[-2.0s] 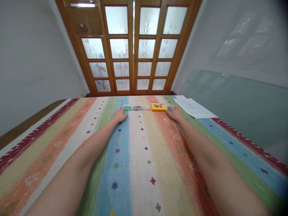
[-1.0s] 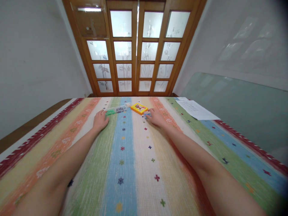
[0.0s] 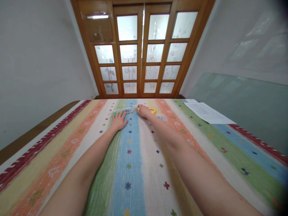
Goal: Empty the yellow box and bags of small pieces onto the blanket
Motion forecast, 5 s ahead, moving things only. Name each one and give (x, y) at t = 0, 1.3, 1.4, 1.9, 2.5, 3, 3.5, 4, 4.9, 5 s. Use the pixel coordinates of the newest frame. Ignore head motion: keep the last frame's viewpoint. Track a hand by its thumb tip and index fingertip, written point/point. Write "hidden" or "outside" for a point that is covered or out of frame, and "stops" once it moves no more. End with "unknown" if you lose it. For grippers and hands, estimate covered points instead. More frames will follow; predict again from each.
yellow hinged box: (151, 110) (147, 111) (146, 113) stops
clear case for blue pieces: (161, 118) (161, 118) (161, 118) (158, 123) (155, 129) (136, 128) (135, 127) (138, 125) stops
small clear case for yellow pieces: (136, 109) (133, 115) stops
clear case for dark red pieces: (127, 111) (123, 115) stops
left hand: (128, 120)/(126, 113) (123, 118)/(121, 113) (123, 118)/(121, 113) (122, 118)/(121, 114) (136, 126)/(138, 122) (136, 132)/(137, 123) (138, 132)/(137, 123) (135, 127)/(137, 117) (130, 122)/(138, 117) (130, 123)/(137, 116)
right hand: (138, 111)/(138, 107) (144, 116)/(145, 110) (145, 118)/(144, 111) (154, 115)/(152, 112) (156, 131)/(154, 120) (140, 131)/(138, 125) (140, 128)/(141, 125) (145, 122)/(144, 119) (145, 128)/(141, 123) (144, 128)/(141, 123)

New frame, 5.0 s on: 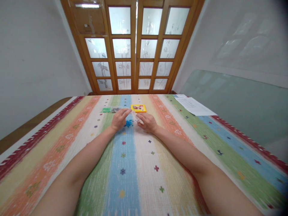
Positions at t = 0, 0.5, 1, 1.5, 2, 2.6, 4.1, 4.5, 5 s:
yellow hinged box: (139, 108) (139, 108) (139, 108) (139, 108) (137, 108) (135, 109) (133, 108) stops
clear case for blue pieces: (133, 116) (133, 115) (151, 111) (152, 111) (153, 111) stops
left hand: (124, 117)/(131, 110) (133, 119)/(130, 109) (135, 125)/(136, 116) (134, 125)/(136, 124) (134, 125)/(136, 124) (129, 115)/(128, 108) (125, 112)/(125, 110) (124, 114)/(124, 110) (126, 112)/(126, 110)
right hand: (138, 122)/(135, 116) (135, 121)/(134, 110) (149, 110)/(150, 104) (152, 113)/(151, 108) (138, 114)/(136, 105) (135, 117)/(136, 106) (141, 104)/(139, 106) (140, 106)/(139, 107) (139, 110)/(137, 110)

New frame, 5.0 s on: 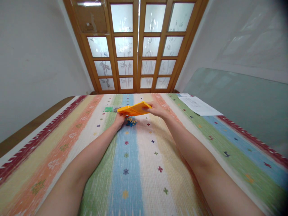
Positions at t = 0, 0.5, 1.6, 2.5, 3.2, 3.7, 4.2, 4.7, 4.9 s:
yellow hinged box: (134, 109) (134, 108) (143, 107) stops
small clear case for yellow pieces: (129, 109) (129, 109) (129, 109) (128, 110) (131, 115) (132, 113) (134, 113) stops
right hand: (142, 109)/(140, 110) (141, 107)/(141, 109) (147, 111)/(144, 106) (129, 113)/(129, 109) (135, 116)/(133, 114) (139, 112)/(137, 108) (141, 110)/(139, 106) (140, 113)/(138, 109) (140, 114)/(138, 113)

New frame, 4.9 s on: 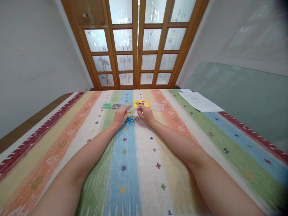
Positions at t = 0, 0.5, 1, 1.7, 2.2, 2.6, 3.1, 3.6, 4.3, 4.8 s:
small clear case for yellow pieces: (133, 109) (133, 108) (132, 109) (127, 105) stops
clear case for dark red pieces: (116, 106) (116, 106) (116, 106) (117, 106) (117, 107) (120, 107) (122, 109) (126, 108) (129, 109) (128, 110)
left hand: (125, 112)/(131, 106) (128, 109)/(129, 108) (130, 108)/(131, 105) (116, 110)/(116, 104) (123, 112)/(120, 104) (120, 112)/(118, 105) (120, 111)/(118, 104) (130, 112)/(127, 105) (130, 112)/(127, 103) (125, 112)/(126, 104)
right hand: (139, 111)/(137, 110) (140, 108)/(137, 105) (134, 112)/(133, 106) (129, 107)/(127, 103) (132, 107)/(129, 104) (134, 112)/(131, 112) (134, 111)/(132, 111) (132, 111)/(129, 109) (133, 108)/(131, 105) (137, 105)/(134, 102)

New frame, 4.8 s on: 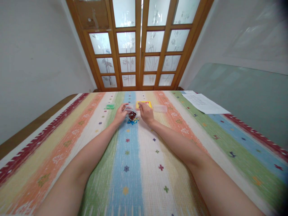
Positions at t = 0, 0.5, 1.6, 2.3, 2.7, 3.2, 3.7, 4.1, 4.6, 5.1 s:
clear case for dark red pieces: (131, 111) (128, 109) (129, 108) (131, 107) (132, 107) (131, 109) (120, 106) (119, 108) (121, 108) (121, 106)
left hand: (128, 113)/(129, 105) (125, 109)/(125, 105) (125, 107)/(128, 104) (128, 104)/(130, 99) (133, 110)/(133, 104) (133, 111)/(132, 108) (119, 106)/(118, 106) (118, 108)/(114, 105) (117, 112)/(120, 111) (118, 113)/(121, 109)
right hand: (140, 106)/(137, 104) (134, 113)/(131, 108) (136, 117)/(132, 110) (133, 114)/(135, 102) (133, 112)/(137, 100) (133, 113)/(136, 103) (136, 110)/(138, 102) (136, 110)/(137, 103) (137, 110)/(136, 106) (137, 111)/(136, 108)

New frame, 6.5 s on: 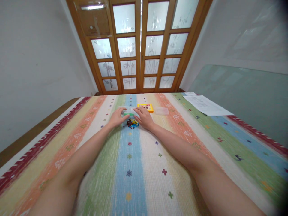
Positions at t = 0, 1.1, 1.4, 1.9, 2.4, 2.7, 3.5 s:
clear case for green pieces: (129, 113) (132, 114) (131, 113) (132, 112) (134, 112) (133, 111) (135, 117)
left hand: (129, 115)/(127, 110) (130, 118)/(130, 106) (126, 117)/(126, 105) (124, 118)/(129, 108) (124, 119)/(131, 110) (127, 114)/(128, 105) (132, 113)/(133, 111)
right hand: (134, 116)/(133, 111) (140, 111)/(136, 106) (139, 112)/(135, 106) (142, 110)/(139, 106) (143, 110)/(140, 108) (142, 111)/(138, 107) (141, 110)/(137, 108)

